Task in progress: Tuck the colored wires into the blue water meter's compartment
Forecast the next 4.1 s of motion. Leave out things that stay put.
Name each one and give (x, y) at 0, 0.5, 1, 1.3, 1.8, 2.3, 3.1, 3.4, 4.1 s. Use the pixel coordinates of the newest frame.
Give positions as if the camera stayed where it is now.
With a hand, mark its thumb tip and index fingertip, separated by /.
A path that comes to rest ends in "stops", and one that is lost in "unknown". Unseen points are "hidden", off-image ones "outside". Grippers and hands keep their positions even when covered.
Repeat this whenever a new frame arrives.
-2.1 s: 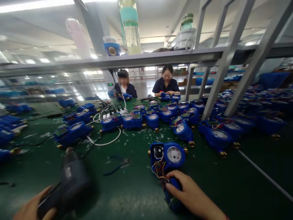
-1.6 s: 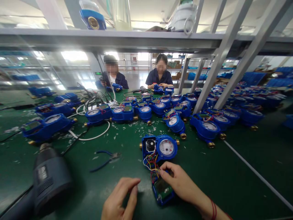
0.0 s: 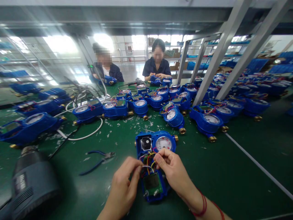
left hand: (141, 168)/(143, 172) (138, 170)/(141, 168) (151, 164)/(153, 167) (149, 163)/(150, 168) (148, 167)/(150, 171) (149, 165)/(149, 168) (148, 166)/(149, 168) (148, 167)/(149, 169) (147, 168)/(149, 171)
right hand: (155, 154)/(157, 162) (157, 151)/(157, 159) (154, 154)/(154, 159) (152, 161)/(152, 162) (153, 157)/(154, 164) (155, 165)/(150, 162) (155, 166)/(149, 162) (154, 165)/(149, 164) (153, 166)/(148, 166)

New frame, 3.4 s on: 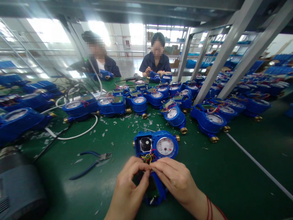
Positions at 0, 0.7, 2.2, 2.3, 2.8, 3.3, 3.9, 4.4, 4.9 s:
left hand: (149, 171)/(150, 173) (148, 173)/(150, 176) (148, 174)/(149, 179) stops
right hand: (156, 170)/(150, 168) (154, 171)/(149, 170) (155, 171)/(150, 175) (155, 170)/(151, 176) (156, 171)/(152, 175) (157, 171)/(154, 176) (165, 160)/(164, 163) (165, 162)/(165, 160) (152, 172)/(150, 174)

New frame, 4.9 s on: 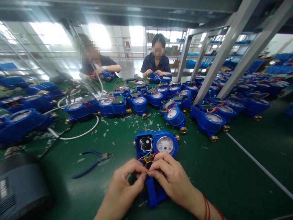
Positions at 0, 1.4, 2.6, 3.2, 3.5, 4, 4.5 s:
left hand: (146, 174)/(148, 178) (139, 170)/(141, 169) (142, 173)/(143, 174) (140, 176)/(143, 175) (137, 171)/(137, 173) (131, 165)/(130, 164) (141, 176)/(145, 176)
right hand: (152, 170)/(150, 172) (157, 172)/(163, 179) (147, 175)/(147, 177) (148, 176)/(145, 180) (149, 176)/(146, 179) (148, 172)/(150, 174) (149, 166)/(150, 173)

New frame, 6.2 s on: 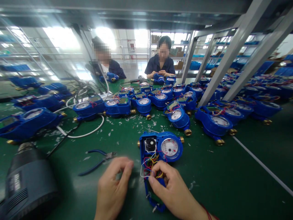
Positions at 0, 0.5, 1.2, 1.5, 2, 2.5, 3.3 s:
blue meter cover with display board: (154, 196) (156, 198) (143, 204) (134, 189) stops
left hand: (131, 165)/(130, 164) (137, 164)/(137, 170) (145, 158)/(145, 160) (146, 150)/(145, 156) (145, 151)/(145, 154) (147, 155)/(148, 155) (148, 156)/(149, 159)
right hand: (152, 179)/(153, 180) (154, 185)/(151, 174) outside/(145, 188) (162, 160)/(156, 159) (153, 151)/(151, 154) (156, 155)/(152, 156) (156, 155)/(153, 154)

